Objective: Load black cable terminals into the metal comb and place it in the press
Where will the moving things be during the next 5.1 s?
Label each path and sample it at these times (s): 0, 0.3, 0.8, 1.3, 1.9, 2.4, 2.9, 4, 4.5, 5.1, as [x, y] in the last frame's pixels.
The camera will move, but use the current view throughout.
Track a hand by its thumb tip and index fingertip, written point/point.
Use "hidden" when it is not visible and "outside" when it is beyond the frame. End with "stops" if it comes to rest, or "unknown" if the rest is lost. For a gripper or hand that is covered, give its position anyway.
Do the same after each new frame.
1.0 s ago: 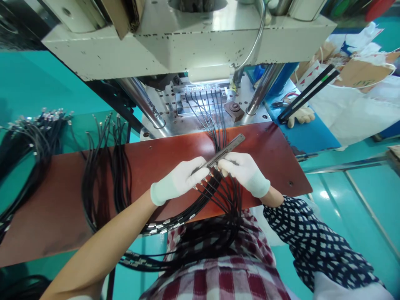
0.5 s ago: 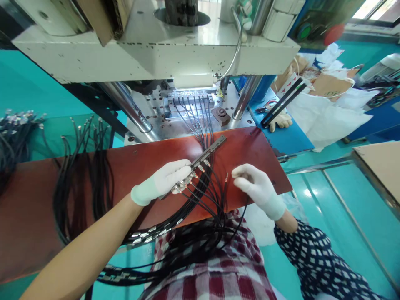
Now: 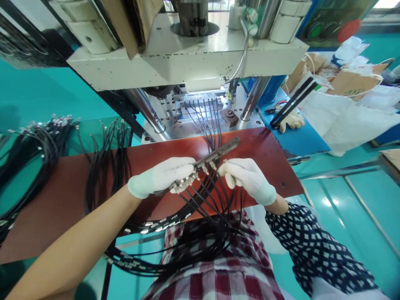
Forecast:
long metal comb: [203, 163] [204, 164] [206, 165] [195, 164] [185, 165] [167, 157] [196, 166] [201, 162] stops
black cables with bare metal terminals: [220, 221] [221, 220] [222, 215] [217, 220] [210, 222] [205, 226] [214, 218] [213, 211] [210, 212] [207, 210]
single black cable: hidden hidden hidden [242, 197] [265, 237] [261, 200] [227, 182] [221, 181] [219, 174] hidden
left hand: [193, 168]/[193, 178] [195, 171]/[190, 182] [198, 174]/[191, 182] [186, 168]/[190, 179] [177, 167]/[185, 177] [164, 161]/[166, 175] [187, 172]/[188, 183] [190, 174]/[184, 180] [190, 174]/[182, 182] [190, 174]/[181, 182]
right hand: [224, 166]/[222, 179] [215, 165]/[217, 180] [219, 161]/[218, 171] [247, 182]/[242, 187] [251, 201]/[243, 205] [261, 203]/[247, 208] [222, 163]/[221, 171] [212, 159]/[215, 169] [216, 164]/[218, 171] [213, 168]/[214, 169]

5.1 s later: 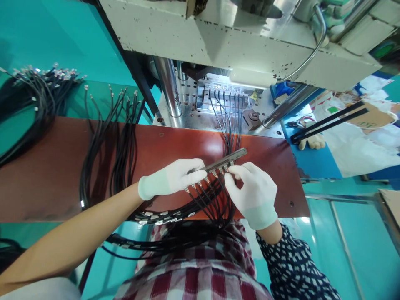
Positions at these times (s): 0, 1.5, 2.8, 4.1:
long metal comb: [217, 164] [218, 165] [213, 164] [237, 168]
black cables with bare metal terminals: [220, 218] [217, 221] [190, 233] [226, 225]
left hand: [207, 174]/[193, 180] [208, 174]/[194, 180] [207, 172]/[196, 180] [234, 131]/[225, 136]
right hand: [231, 172]/[231, 174] [222, 175]/[222, 180] [200, 188]/[202, 192] [268, 176]/[265, 173]

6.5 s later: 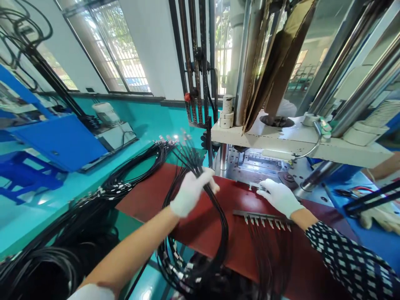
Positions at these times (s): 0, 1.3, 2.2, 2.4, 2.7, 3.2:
bundle of molded black cables: [219, 221] [132, 169] [47, 138] [142, 171] [121, 172] [121, 172]
dark metal comb bar: [258, 187] [250, 188] stops
left hand: [211, 178]/[214, 184] [151, 139]/[146, 136] [147, 126]/[142, 124] [164, 145]/[155, 142] [157, 171]/[153, 161] [156, 165]/[156, 162]

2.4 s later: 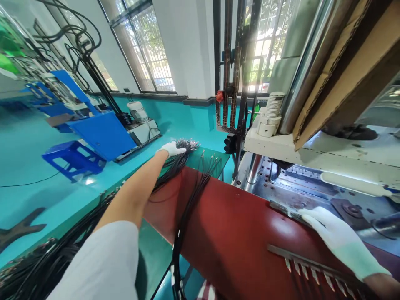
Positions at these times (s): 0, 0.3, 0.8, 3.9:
bundle of molded black cables: [164, 173] [144, 173] [144, 173] hidden
dark metal comb bar: [292, 214] [291, 213] [289, 214] [302, 224]
left hand: [186, 148]/[178, 143] [178, 174]/[174, 163] [178, 169]/[177, 165] [280, 216]/[278, 211]
right hand: [305, 216]/[300, 216] [305, 216]/[299, 217] [306, 214]/[297, 217] [380, 249]/[373, 260]

